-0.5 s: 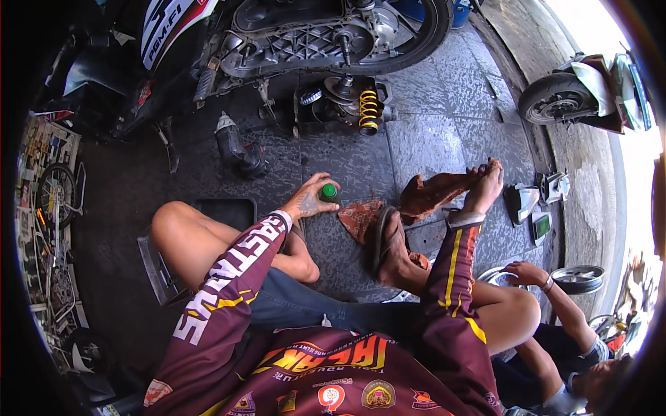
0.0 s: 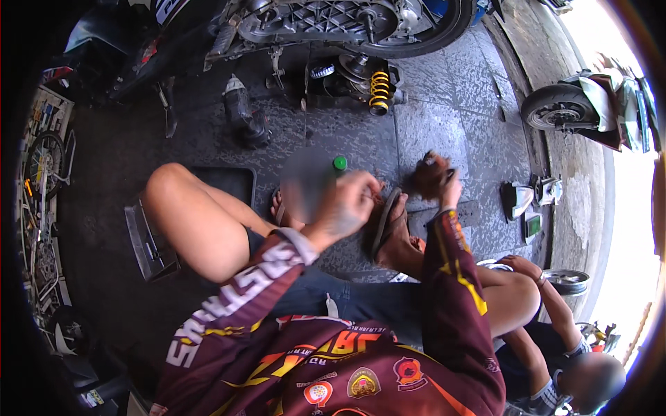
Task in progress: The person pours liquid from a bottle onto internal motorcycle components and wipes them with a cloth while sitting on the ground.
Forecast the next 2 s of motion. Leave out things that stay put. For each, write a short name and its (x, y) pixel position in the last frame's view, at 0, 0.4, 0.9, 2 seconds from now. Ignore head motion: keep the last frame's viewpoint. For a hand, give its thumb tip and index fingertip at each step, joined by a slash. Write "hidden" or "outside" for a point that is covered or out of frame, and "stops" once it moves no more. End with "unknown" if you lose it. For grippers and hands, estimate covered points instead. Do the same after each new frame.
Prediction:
dark stained reddish-brown rag: (429, 176) (534, 93) (584, 108) (530, 40)
orange patterned cloth: (359, 189) (363, 185) (526, 176) (405, 199)
left hand: (355, 194)/(365, 179) (368, 197)/(370, 193) (524, 137)/(526, 126) outside/(521, 23)
right hand: (438, 165)/(444, 163) (570, 91)/(570, 89) (631, 118)/(628, 110) (590, 52)/(570, 32)

